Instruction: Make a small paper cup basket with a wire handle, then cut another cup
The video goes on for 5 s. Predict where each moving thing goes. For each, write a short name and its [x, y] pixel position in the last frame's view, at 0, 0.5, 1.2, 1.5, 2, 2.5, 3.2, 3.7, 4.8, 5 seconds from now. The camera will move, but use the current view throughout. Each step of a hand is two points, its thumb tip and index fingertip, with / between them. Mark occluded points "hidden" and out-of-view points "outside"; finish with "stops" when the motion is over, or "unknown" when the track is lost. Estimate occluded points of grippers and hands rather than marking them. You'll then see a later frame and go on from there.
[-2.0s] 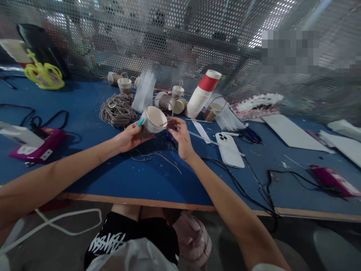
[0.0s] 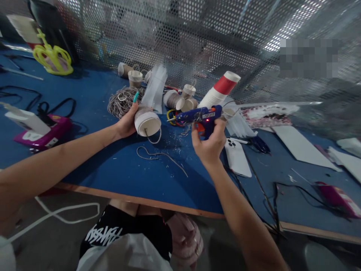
blue hot glue gun: [200, 118] [193, 124] [185, 126] [185, 126] [183, 126] [185, 127] [186, 127] [185, 127] [182, 128] [186, 127]
right hand: [193, 125]/[206, 117] [188, 132]/[199, 124] [185, 135]/[189, 128] [186, 135]/[189, 129] [187, 135]/[187, 131] [188, 136]/[189, 133] [189, 136]/[188, 131] [188, 136]/[188, 131] [185, 134]/[187, 129] [185, 134]/[190, 128]

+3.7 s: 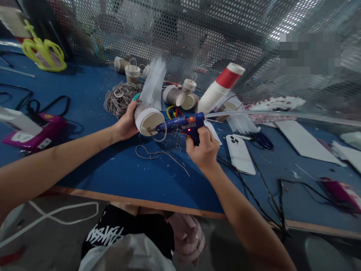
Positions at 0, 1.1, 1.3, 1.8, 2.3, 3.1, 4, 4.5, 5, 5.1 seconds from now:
right hand: [189, 133]/[189, 128] [186, 132]/[189, 126] [186, 131]/[192, 125] [183, 131]/[193, 125] [189, 133]/[191, 126] [190, 133]/[192, 127] [190, 133]/[192, 125] [181, 133]/[195, 125] [190, 133]/[192, 127] [190, 132]/[191, 127]

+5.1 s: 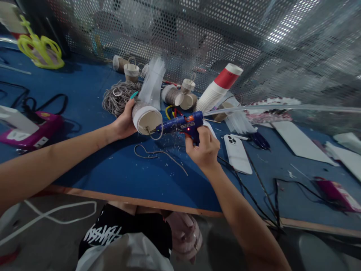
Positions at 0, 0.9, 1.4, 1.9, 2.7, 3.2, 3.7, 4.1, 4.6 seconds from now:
twine-wrapped paper cup basket with handle: [147, 118] [146, 118] [146, 118] [146, 118] [146, 117] [145, 117] [145, 117] [145, 114] [147, 106]
blue hot glue gun: [185, 123] [184, 122] [183, 123] [184, 122] [186, 122] [186, 122] [191, 120] [199, 116] [200, 115]
left hand: [133, 94]/[154, 104] [133, 95]/[153, 105] [131, 95]/[153, 105] [130, 94]/[153, 105] [131, 95]/[152, 106] [131, 94]/[152, 106] [131, 94]/[151, 105] [128, 93]/[148, 103] [130, 94]/[145, 98]
right hand: [189, 132]/[190, 126] [177, 133]/[191, 126] [175, 133]/[189, 126] [177, 132]/[191, 126] [179, 131]/[191, 126] [181, 131]/[195, 124] [180, 131]/[195, 124] [188, 126]/[206, 120] [201, 124]/[210, 117]

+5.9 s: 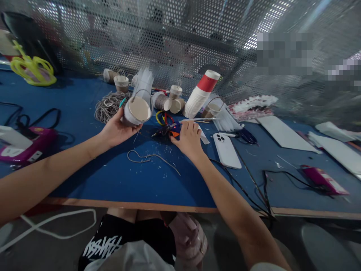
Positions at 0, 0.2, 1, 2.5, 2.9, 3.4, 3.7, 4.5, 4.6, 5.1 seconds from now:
twine-wrapped paper cup basket with handle: [137, 111] [139, 113] [158, 128] [177, 122] [172, 125] [180, 122] [178, 122] [160, 141] [158, 145] [160, 146]
blue hot glue gun: [174, 129] [181, 134] stops
left hand: [124, 104]/[133, 105] [126, 105]/[135, 106] [146, 128]/[154, 128] [135, 124]/[128, 107] [138, 132]/[137, 114] [135, 131]/[136, 115] [133, 131]/[136, 115] [146, 126]/[137, 130] [149, 135]/[136, 138] [149, 144]/[149, 136]
right hand: [171, 136]/[181, 124] [168, 135]/[180, 121] [154, 146]/[160, 122] [170, 131]/[187, 110] [170, 133]/[180, 116] [168, 135]/[191, 113] [168, 135]/[185, 113] [161, 159]/[158, 127] [162, 162]/[155, 133] [166, 161]/[156, 136]

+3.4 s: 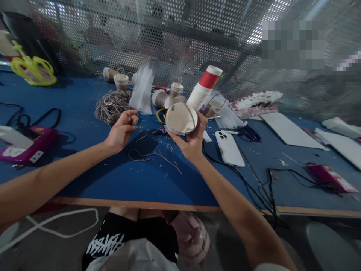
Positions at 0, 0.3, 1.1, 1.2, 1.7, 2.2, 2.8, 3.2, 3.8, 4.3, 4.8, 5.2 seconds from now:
twine-wrapped paper cup basket with handle: [181, 120] [179, 120] [161, 140] [159, 144] [161, 145] [163, 143] [162, 144] [175, 127] [175, 125] [175, 123] [170, 127] [164, 132]
left hand: [135, 129]/[136, 113] [134, 129]/[137, 114] [147, 124]/[137, 129] [150, 133]/[137, 136] [149, 142]/[150, 134] [152, 146]/[151, 147] [137, 114]/[134, 126] [142, 129]/[139, 114] [136, 134]/[141, 115] [147, 131]/[144, 124] [144, 133]/[140, 131] [144, 134]/[139, 132]
right hand: [169, 133]/[192, 111] [169, 133]/[186, 111] [162, 157]/[159, 125] [163, 161]/[156, 131] [167, 159]/[157, 134] [169, 156]/[160, 131] [169, 158]/[161, 131] [176, 139]/[176, 119] [173, 140]/[177, 116] [168, 139]/[176, 111] [164, 145]/[174, 114] [164, 143]/[168, 121]

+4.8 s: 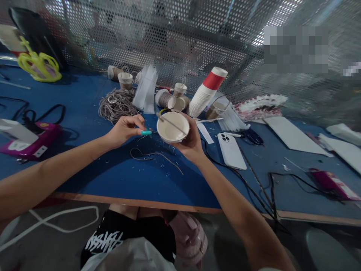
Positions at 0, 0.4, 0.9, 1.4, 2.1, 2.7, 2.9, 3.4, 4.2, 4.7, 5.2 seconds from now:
twine-wrapped paper cup basket with handle: [173, 127] [168, 132] [178, 126] [181, 124] [182, 124] [183, 123] [182, 123] [158, 143] stops
left hand: [148, 133]/[143, 130] [147, 133]/[142, 131] [145, 115]/[147, 122] [150, 130]/[151, 126] [148, 129]/[142, 131] [149, 133]/[148, 119] [150, 133]/[147, 119] [127, 96]/[145, 106] [125, 95]/[151, 108] [130, 99]/[153, 110] [142, 117]/[155, 114]
right hand: [167, 145]/[178, 114] [167, 143]/[171, 121] [173, 140]/[177, 116] [176, 135]/[183, 109] [177, 135]/[182, 112] [178, 132]/[183, 111] [177, 133]/[183, 112] [153, 160]/[154, 131] [161, 113]/[158, 112] [161, 114]/[159, 115] [166, 121]/[164, 125]

